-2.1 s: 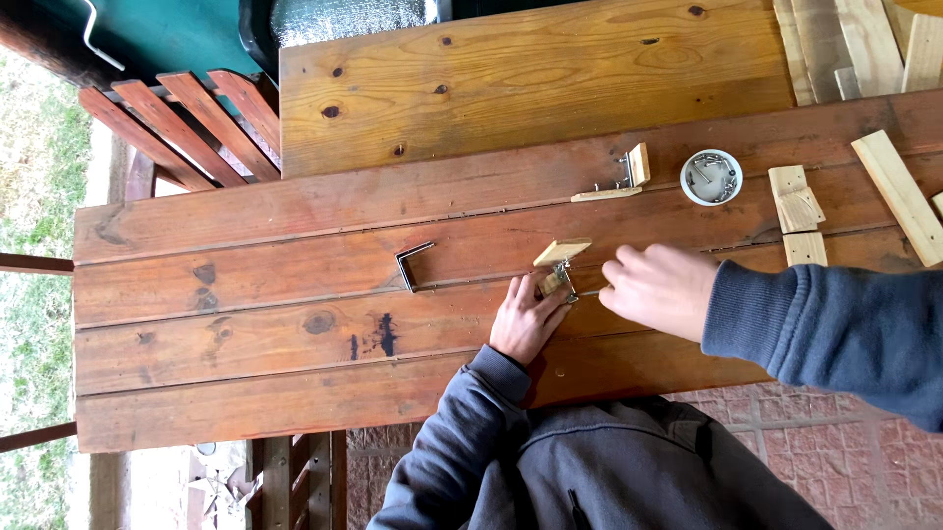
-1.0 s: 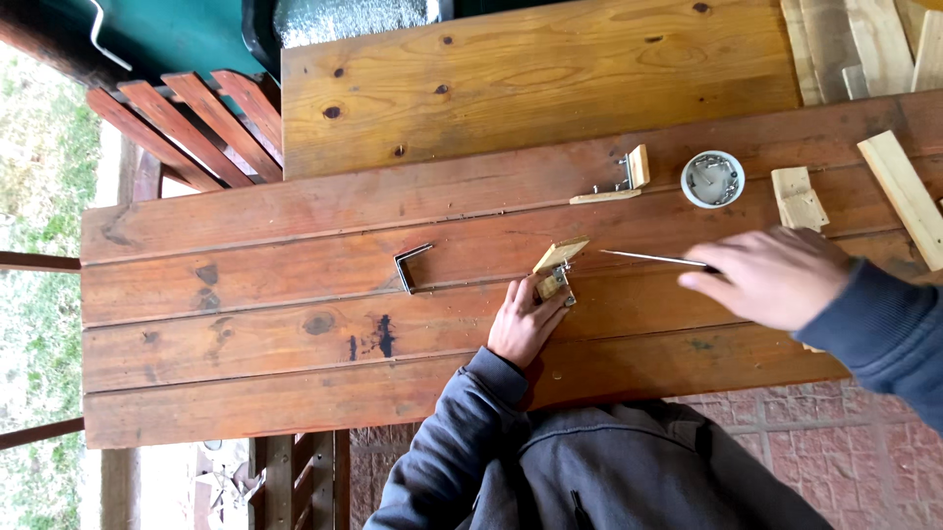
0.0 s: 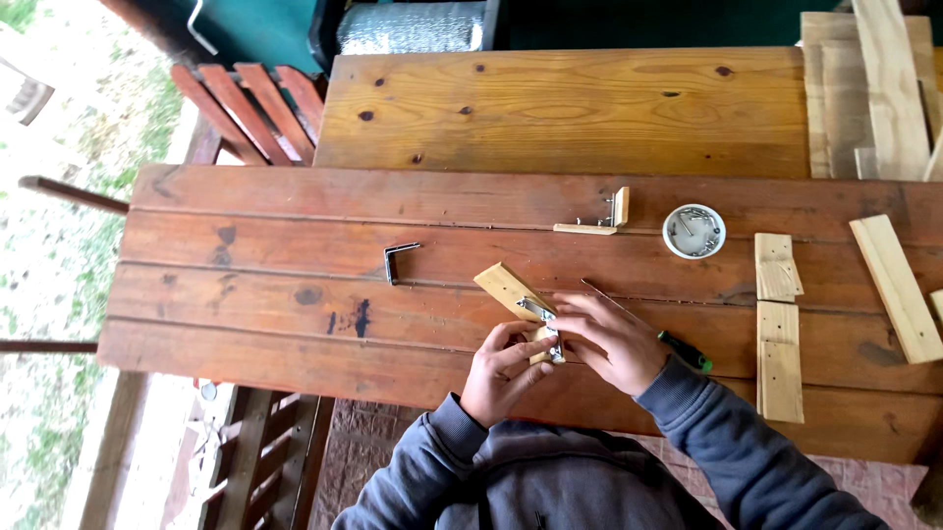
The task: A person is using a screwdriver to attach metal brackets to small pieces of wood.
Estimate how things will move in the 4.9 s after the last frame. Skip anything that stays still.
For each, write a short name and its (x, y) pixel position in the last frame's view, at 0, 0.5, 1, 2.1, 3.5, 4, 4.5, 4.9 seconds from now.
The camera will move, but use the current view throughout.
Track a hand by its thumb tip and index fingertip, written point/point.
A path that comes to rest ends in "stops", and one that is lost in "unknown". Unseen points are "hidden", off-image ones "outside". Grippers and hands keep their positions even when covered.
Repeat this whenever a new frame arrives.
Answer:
two wood pieces joined by a bracket: (523, 309) (535, 313) (572, 347) (544, 216) (533, 217) stops
small drilled wood piece: (781, 380) (781, 380) (781, 380) (781, 380) (772, 365) (797, 367) (640, 355) (632, 317)
left hand: (553, 366)/(553, 337) (539, 358)/(556, 340) (549, 365)/(559, 348) (531, 233)/(531, 222) (515, 309)/(512, 281) (561, 349)/(557, 314) (498, 314)/(498, 305) (442, 312)/(442, 316)
right hand: (563, 340)/(542, 322) (571, 350)/(569, 331) (581, 351)/(566, 330) (651, 353)/(634, 349) (751, 393)/(775, 378) (781, 392)/(816, 364) (643, 387)/(649, 346) (634, 347)/(644, 323)

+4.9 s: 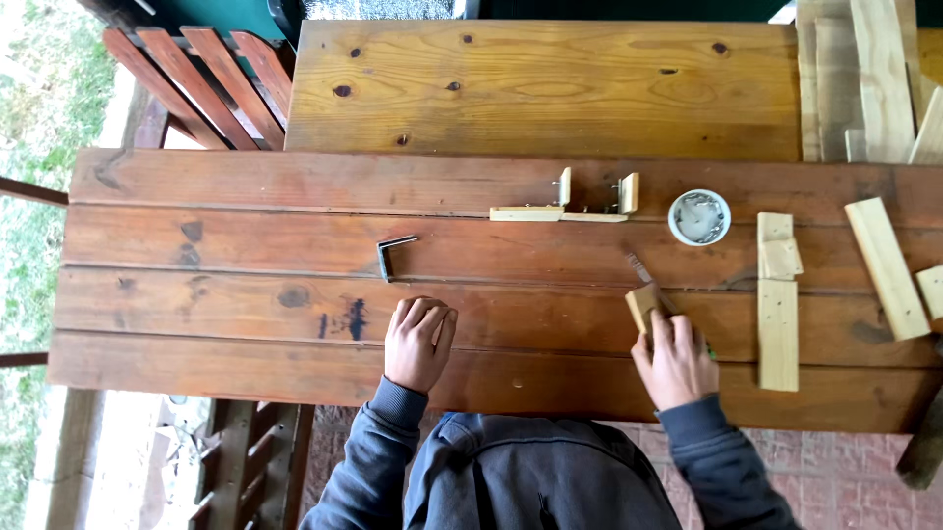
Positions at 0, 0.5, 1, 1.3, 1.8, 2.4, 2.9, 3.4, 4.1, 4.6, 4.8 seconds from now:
small drilled wood piece: (645, 309) (593, 306) (548, 301) (578, 304) (391, 320) (563, 321) (566, 324) (568, 319) (569, 333) stops
metal L-bracket: (382, 249) (382, 249) (382, 249) (382, 249) (382, 249) (386, 245) (385, 250) (487, 295) (541, 309) stops
left hand: (453, 312)/(453, 316) (404, 305)/(406, 309) (354, 300)/(362, 305) (353, 299)/(354, 315) (312, 322)/(324, 336) (380, 255)/(377, 234) (389, 247)/(382, 243) (477, 288)/(476, 280) (539, 302)/(541, 292) stops
right hand: (646, 338)/(657, 314) (584, 345)/(601, 330) (550, 328)/(559, 323) (575, 333)/(590, 329) (413, 342)/(417, 329) (575, 338)/(572, 312) (587, 342)/(579, 319) (572, 362)/(573, 327) (571, 368)/(569, 354) (575, 370)/(562, 346) (574, 368)/(559, 343)

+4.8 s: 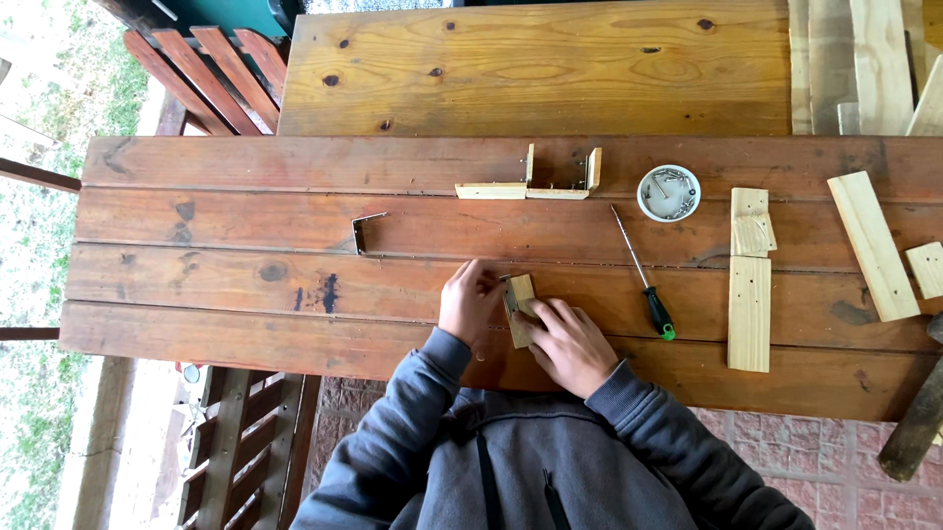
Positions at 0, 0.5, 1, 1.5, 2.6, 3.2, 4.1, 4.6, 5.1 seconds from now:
screwdriver with black and green handle: (644, 281) (644, 281) (644, 281) (644, 281) (644, 281) (644, 281) (644, 281) (664, 264) (529, 281)
left hand: (504, 286)/(497, 274) (510, 308)/(505, 289) (504, 310)/(502, 292) (508, 312)/(504, 287) (506, 312)/(499, 285) (498, 300)/(496, 288) stops
right hand: (533, 346)/(519, 321) (533, 346)/(518, 323) (543, 335)/(534, 322) (686, 186)/(677, 180) (507, 291)/(508, 292) (501, 310)/(500, 296) (574, 293)/(572, 274) (674, 276)/(697, 247) (542, 288)/(556, 250)

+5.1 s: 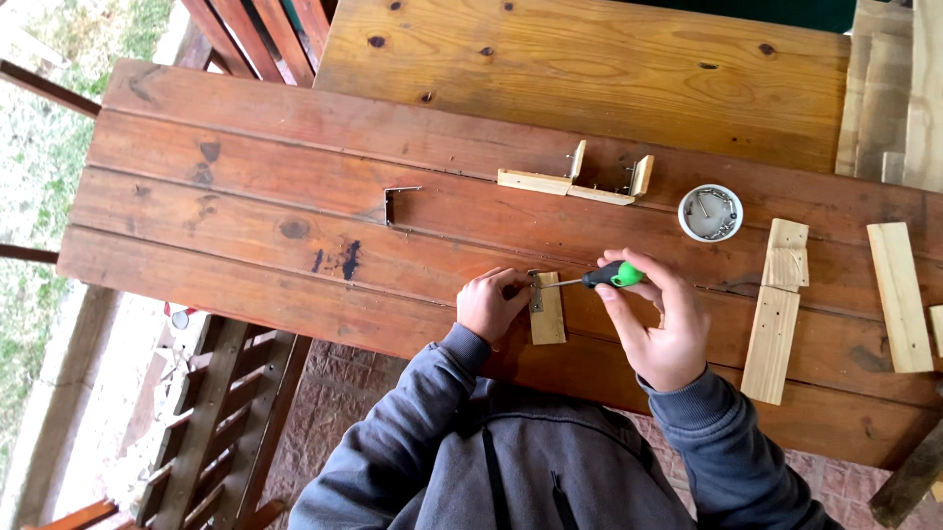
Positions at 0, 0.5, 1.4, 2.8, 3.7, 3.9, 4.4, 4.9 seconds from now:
screwdriver with black and green handle: (592, 278) (572, 274) (551, 281) (542, 272) (531, 279) (533, 275) stops
right hand: (602, 288)/(626, 251) (582, 282)/(608, 254) (553, 289)/(565, 262) (551, 282)/(553, 258) (538, 291)/(534, 264) (553, 283)/(542, 248) (546, 280)/(550, 254) (552, 291)/(542, 269)

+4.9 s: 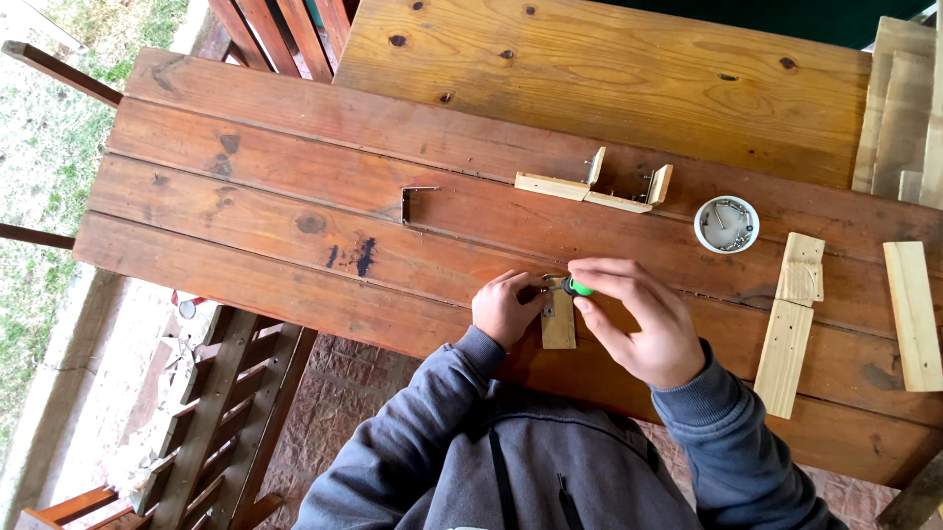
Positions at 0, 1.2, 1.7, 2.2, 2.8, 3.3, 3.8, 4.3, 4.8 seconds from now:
screwdriver with black and green handle: (570, 284) (567, 284) (573, 288) (550, 283) hidden hidden (544, 280) stops
small drilled wood piece: (558, 314) (558, 315) (557, 314) (555, 318) (557, 329) (554, 327) (557, 325) (560, 324) (552, 336)
right hand: (576, 296)/(568, 273) (570, 292)/(567, 270) (584, 284)/(587, 281) (580, 291)/(585, 301) (563, 286)/(574, 288) (572, 298)/(580, 293) (572, 281)/(587, 283) (573, 284)/(587, 287) (583, 302)/(592, 307)

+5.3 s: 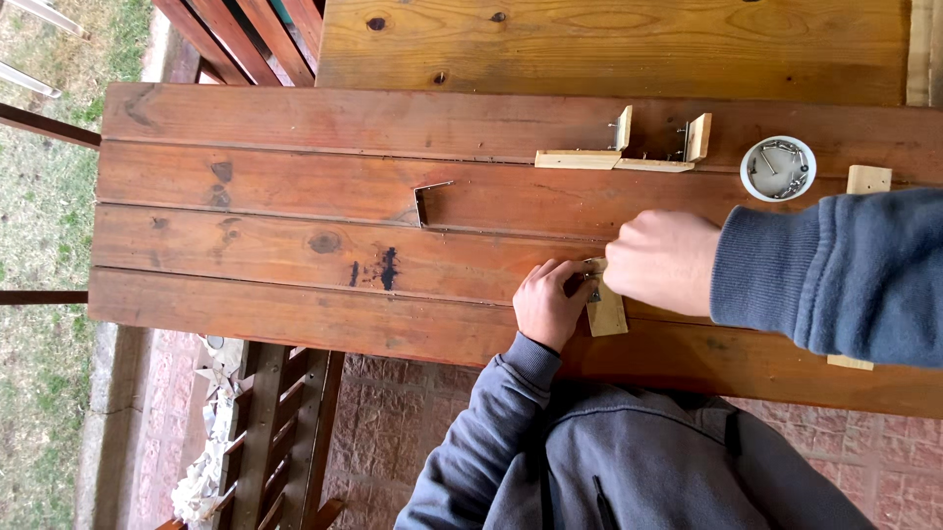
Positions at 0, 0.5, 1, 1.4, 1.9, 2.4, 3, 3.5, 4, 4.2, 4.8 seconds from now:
screwdriver with black and green handle: (597, 274) (626, 262) (596, 270) (614, 269) (636, 265) (609, 270) stops
left hand: (593, 285)/(589, 270) (594, 282)/(591, 266) (595, 283)/(590, 270) (597, 283)/(592, 269) (597, 278)/(593, 267) (601, 298)/(592, 268) (601, 299)/(591, 270) (599, 301)/(591, 269) (599, 302)/(592, 267) stops
right hand: (636, 268)/(648, 274) (659, 275)/(642, 245) (638, 273)/(653, 277) (652, 271)/(668, 281) (681, 259)/(654, 261) (651, 279)/(658, 282) (631, 267)/(657, 277) (658, 277)/(655, 273) (648, 285)/(659, 294) (641, 283)/(654, 290) (646, 285)/(665, 292)

